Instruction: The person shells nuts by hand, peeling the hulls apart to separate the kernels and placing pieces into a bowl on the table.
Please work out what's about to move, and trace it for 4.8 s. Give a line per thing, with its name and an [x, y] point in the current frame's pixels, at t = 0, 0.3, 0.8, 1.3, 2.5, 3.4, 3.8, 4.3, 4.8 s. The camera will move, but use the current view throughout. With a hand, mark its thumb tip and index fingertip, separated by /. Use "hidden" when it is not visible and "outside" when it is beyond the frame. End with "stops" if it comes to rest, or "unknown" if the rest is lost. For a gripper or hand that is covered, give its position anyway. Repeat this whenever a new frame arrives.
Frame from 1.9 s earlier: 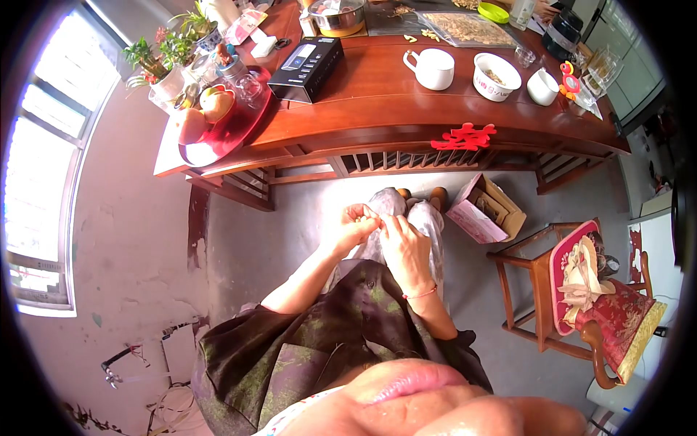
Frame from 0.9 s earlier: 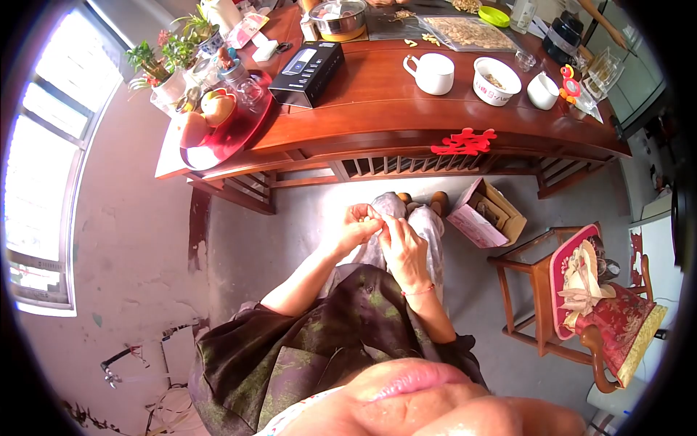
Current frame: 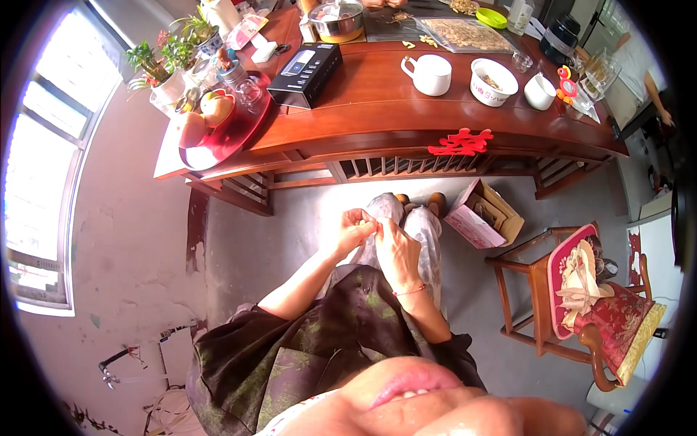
left hand: [376, 222]/[373, 225] [375, 220]/[373, 221] [377, 227]/[374, 228] [377, 219]/[374, 223] [385, 215]/[380, 219] [392, 219]/[395, 216] [368, 199]/[370, 219] [358, 192]/[358, 216] [347, 150]/[345, 179]
right hand: [380, 229]/[382, 224] [380, 229]/[382, 218] [379, 234]/[383, 231] [382, 230]/[385, 216] [412, 208]/[402, 206] [405, 205]/[396, 202] [407, 207]/[401, 208] [397, 210]/[393, 212] [398, 205]/[393, 206]

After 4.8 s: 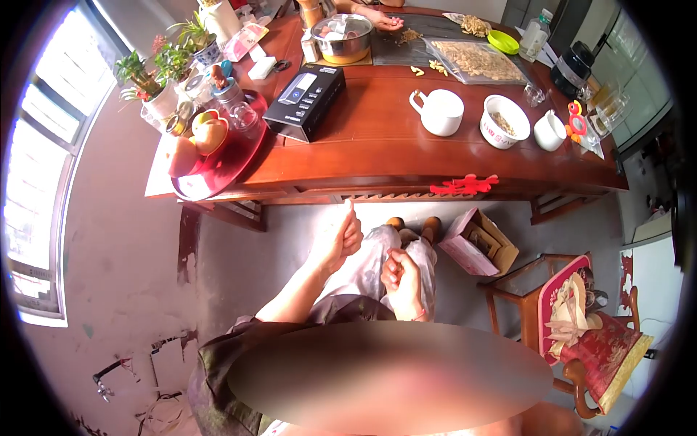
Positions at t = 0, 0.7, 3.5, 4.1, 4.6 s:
left hand: [347, 202]/[344, 233] [350, 129]/[352, 153] stops
right hand: [396, 253]/[390, 254] [381, 215]/[378, 218] [372, 214]/[368, 216] stops

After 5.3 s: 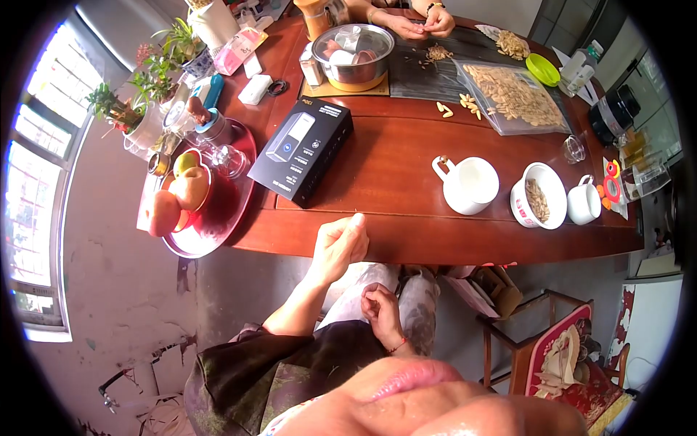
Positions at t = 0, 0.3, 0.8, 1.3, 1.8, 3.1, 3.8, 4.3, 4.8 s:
right hand: [370, 294]/[366, 295] [370, 297]/[367, 300] [374, 308]/[370, 310] [376, 317]/[372, 318] [377, 321]/[374, 322] [377, 323]/[375, 324] [383, 324]/[381, 325] [397, 326]/[396, 327] [394, 340]/[395, 336]

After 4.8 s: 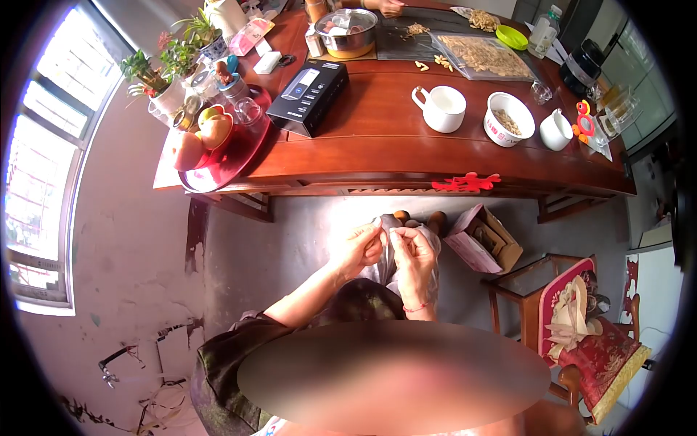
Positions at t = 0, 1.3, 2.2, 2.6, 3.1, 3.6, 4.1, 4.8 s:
small tan nut: hidden hidden hidden [377, 259] [400, 262] [405, 262] [398, 256] [395, 263]
left hand: [376, 221]/[381, 239] [373, 233]/[374, 247] [369, 230]/[372, 240] [373, 233]/[377, 242] [377, 237]/[378, 252] [372, 237]/[371, 258] [383, 250]/[393, 259] [389, 262]/[392, 263]
right hand: [394, 236]/[395, 233] [390, 257]/[391, 251] [372, 270]/[378, 262] [381, 268]/[381, 263] [412, 259]/[408, 261] [419, 258]/[413, 259] [416, 260]/[410, 259] [402, 270]/[398, 268]

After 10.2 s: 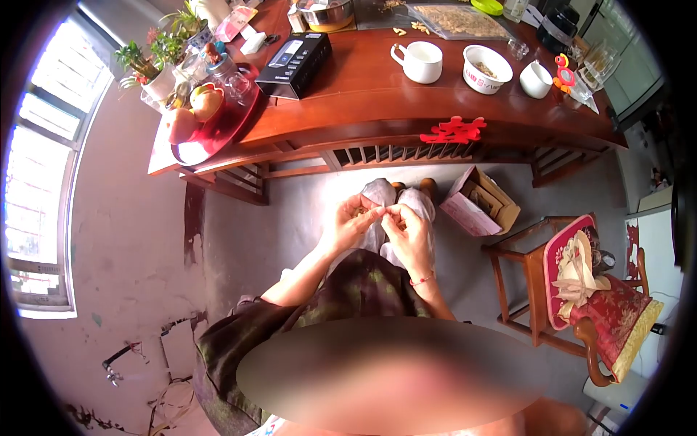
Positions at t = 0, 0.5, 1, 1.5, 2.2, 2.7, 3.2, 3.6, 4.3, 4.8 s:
left hand: [380, 209]/[378, 212] [380, 209]/[376, 214] [368, 190]/[372, 197] [374, 191]/[379, 197] [373, 192]/[377, 202] [382, 198]/[380, 211] [383, 197]/[390, 212] [363, 185]/[371, 201] [354, 188]/[371, 189] [361, 196]/[375, 197]
right hand: [384, 217]/[385, 215] [383, 219]/[387, 217] [377, 220]/[380, 214] [369, 223]/[371, 215] [378, 216]/[387, 204] [389, 210]/[392, 199] [423, 200]/[413, 203] [419, 207]/[413, 209] [369, 224]/[372, 214] [372, 226]/[371, 217]

